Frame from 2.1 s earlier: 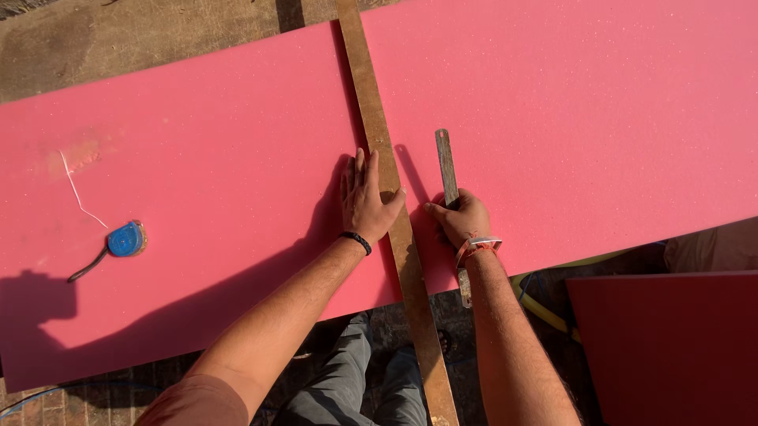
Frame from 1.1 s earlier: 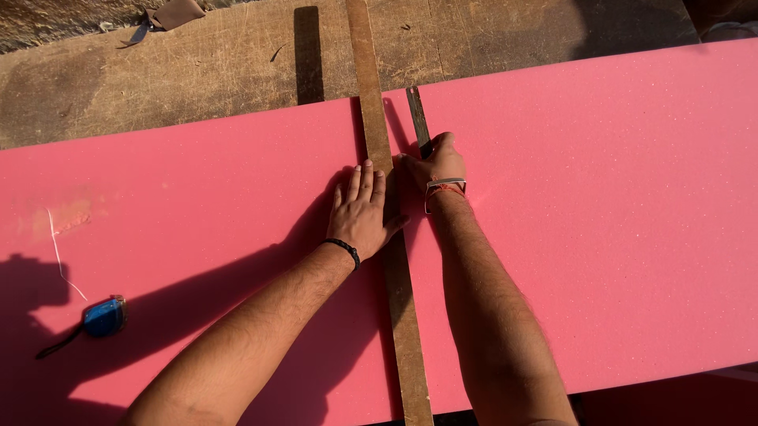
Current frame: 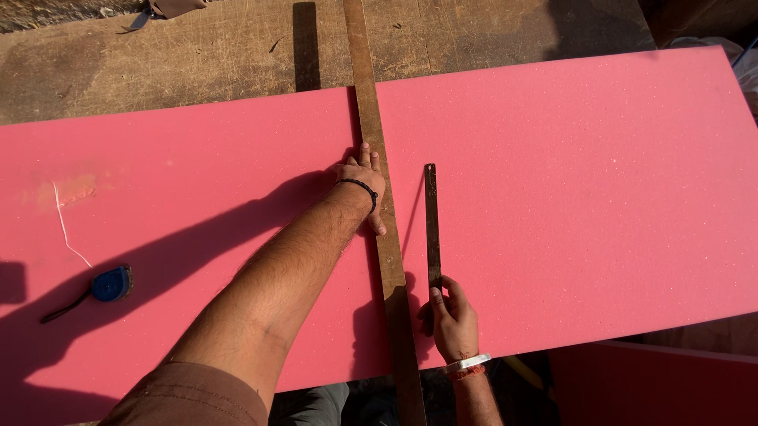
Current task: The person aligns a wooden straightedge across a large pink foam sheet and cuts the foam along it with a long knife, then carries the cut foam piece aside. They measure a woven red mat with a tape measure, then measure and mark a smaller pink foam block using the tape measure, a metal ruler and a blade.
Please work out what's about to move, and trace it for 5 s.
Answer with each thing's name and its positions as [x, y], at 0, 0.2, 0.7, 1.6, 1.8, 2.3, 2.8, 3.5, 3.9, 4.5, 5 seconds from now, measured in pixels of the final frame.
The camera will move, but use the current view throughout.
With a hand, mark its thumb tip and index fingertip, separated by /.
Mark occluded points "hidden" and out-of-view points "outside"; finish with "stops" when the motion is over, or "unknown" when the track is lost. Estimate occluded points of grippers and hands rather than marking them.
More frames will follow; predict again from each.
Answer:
long wooden straightedge: [384, 201] [383, 202] [375, 195] [378, 209] [380, 230] [393, 309] [392, 319] [373, 217] [366, 198] [373, 223] [384, 298]
long metal blade: [434, 243] [427, 213] [377, 121] [393, 238] [396, 266] [415, 381] outside [376, 146] [364, 107] [379, 208] [403, 345]
left hand: [381, 234]/[370, 157] [390, 235]/[375, 151] [375, 244]/[358, 185] [373, 239]/[365, 160] [381, 251]/[373, 184] [390, 361]/[383, 278] [386, 352]/[362, 297] [379, 277]/[358, 222] [376, 283]/[355, 209] [363, 267]/[356, 208] [377, 340]/[378, 265]
right hand: [433, 291]/[432, 279] [429, 266]/[438, 248] [379, 160]/[389, 130] [398, 277]/[399, 246] [401, 309]/[404, 278] [423, 424]/[424, 388] outside [381, 187]/[388, 158] [369, 142]/[374, 117] [377, 247]/[386, 210] [409, 378]/[408, 345]

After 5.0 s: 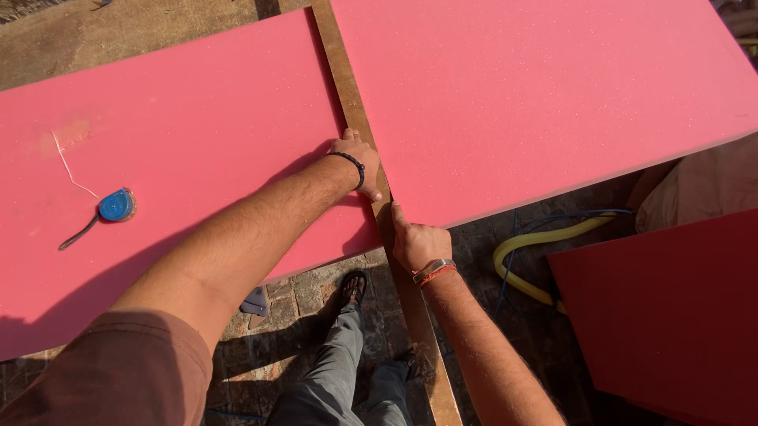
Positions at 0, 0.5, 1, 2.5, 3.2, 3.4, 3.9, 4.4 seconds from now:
long wooden straightedge: [371, 166] [381, 192] [368, 158] [366, 159] [374, 192] [373, 184] [460, 181] [501, 96]
long metal blade: [392, 199] [420, 291] [436, 286] [390, 201] [446, 318] [406, 246] [523, 207] [592, 106]
left hand: [370, 204]/[361, 139] [387, 237]/[370, 166] [377, 182]/[353, 157] [363, 176]/[354, 109] [355, 228]/[338, 194] [354, 236]/[337, 199] [334, 188]/[314, 152] [314, 156]/[282, 129]
right hand: [401, 228]/[397, 200] [429, 332]/[426, 295] [451, 353]/[465, 317] [401, 233]/[395, 202] [460, 395]/[474, 364] [422, 282]/[418, 283] [516, 253]/[511, 257] [558, 165]/[560, 163]

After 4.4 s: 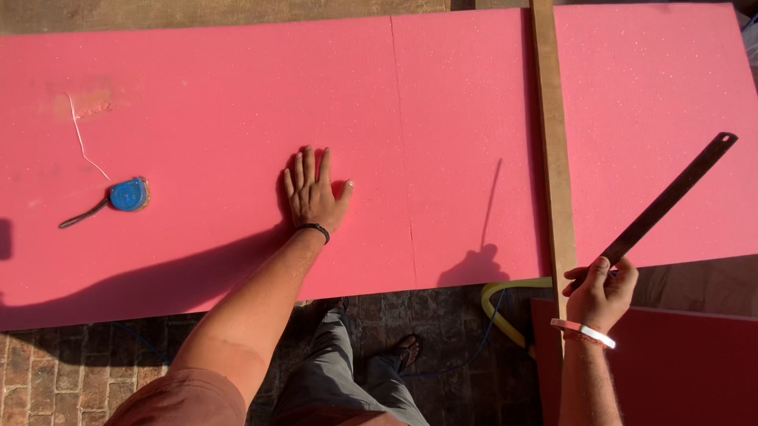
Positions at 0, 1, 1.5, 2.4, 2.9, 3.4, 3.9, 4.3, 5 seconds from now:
long wooden straightedge: [557, 166] [579, 140] stops
long metal blade: [654, 211] [398, 29] [397, 39] [419, 208] [428, 304] [434, 356] [455, 287] [421, 82] [406, 56]
left hand: [350, 183]/[322, 148] [338, 169]/[309, 143] [337, 168]/[310, 141] [375, 244]/[354, 208] [375, 245]/[354, 208] [375, 244]/[356, 209] [381, 200]/[360, 164] [380, 134]/[348, 101] [377, 135]/[349, 96]
right hand: [601, 259]/[603, 256] [404, 70]/[409, 44] [402, 67]/[403, 48] [420, 233]/[424, 209] [429, 334]/[432, 310] [437, 397]/[441, 377] [454, 357]/[471, 332] [429, 134]/[435, 103] [408, 97]/[413, 69]

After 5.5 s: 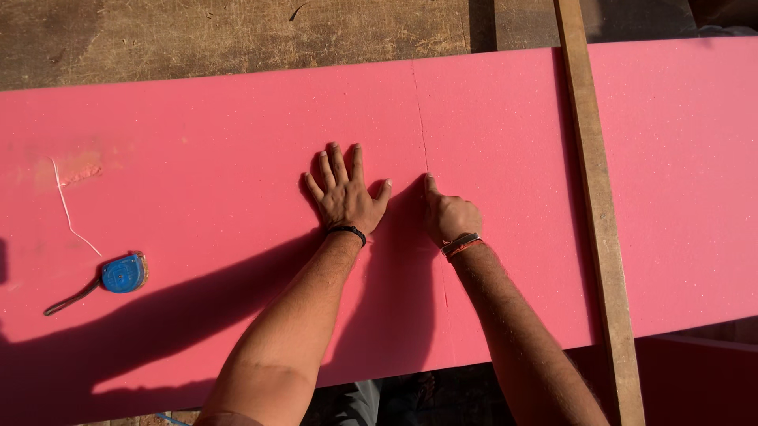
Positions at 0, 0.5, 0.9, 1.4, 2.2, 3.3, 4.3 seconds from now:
long metal blade: [428, 173] [434, 222] [448, 324] [451, 398] [472, 335] [416, 103] [436, 251]
left hand: [387, 184]/[354, 146] [406, 278]/[391, 230] [417, 272]/[395, 232] [417, 269]/[395, 231] [411, 250]/[389, 209] [399, 191]/[375, 160] [415, 295]/[401, 249]
right hand: [434, 202]/[431, 173] [426, 255]/[440, 222] [447, 361]/[450, 327] outside/[458, 416] [491, 419]/[502, 398] [424, 145]/[426, 117] [430, 283]/[441, 251]

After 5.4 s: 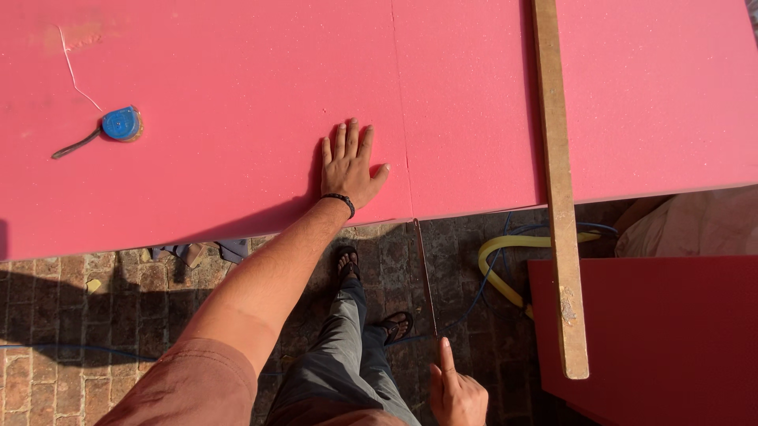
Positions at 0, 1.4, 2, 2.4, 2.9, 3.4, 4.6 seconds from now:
long metal blade: [429, 296] [392, 2] [404, 135] [410, 185] [411, 257] [425, 259] [7, 180]
left hand: [385, 167]/[367, 126] [371, 34]/outside [370, 34]/outside [379, 145]/[366, 105] [362, 221]/[349, 173] [321, 234]/[316, 198] [51, 207]/[47, 200]
right hand: [435, 367]/[447, 339] [396, 36]/[396, 16] [410, 166]/[408, 137] [413, 219]/[413, 188] [417, 304]/[414, 267] [420, 330]/[442, 300] [10, 209]/[26, 206]

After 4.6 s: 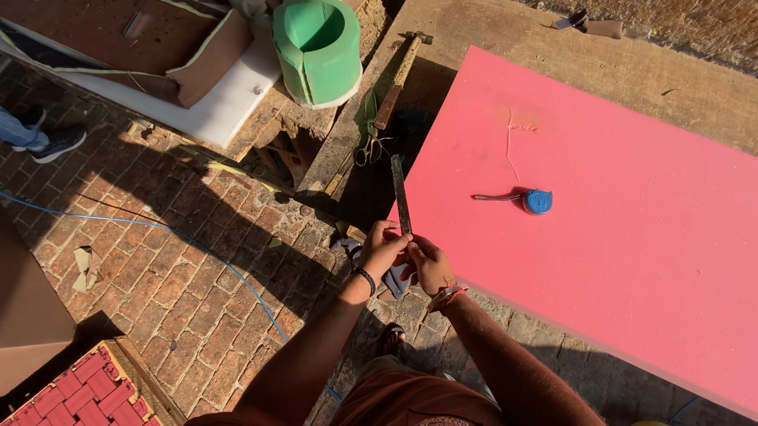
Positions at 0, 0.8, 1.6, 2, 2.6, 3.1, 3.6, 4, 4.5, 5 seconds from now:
long metal blade: [403, 207] [374, 178] hidden hidden hidden hidden hidden hidden hidden hidden
blue tape measure: [538, 201] [522, 203] [475, 69] stops
large pink foam sheet: [640, 225] [640, 225] [640, 225] [640, 225] [640, 225] [640, 225] [640, 225] [640, 225] [640, 225] outside
left hand: [408, 237]/[399, 226] [357, 204]/[356, 191] [341, 178]/[345, 174] [427, 172]/[433, 160] [568, 366]/[591, 327] [719, 406]/[736, 359] outside outside/[755, 239] outside/[757, 229] outside/[738, 223]
right hand: [416, 239]/[404, 233] [510, 209]/[525, 188] [432, 122]/[449, 106] [498, 276]/[507, 264] outside outside outside outside outside outside

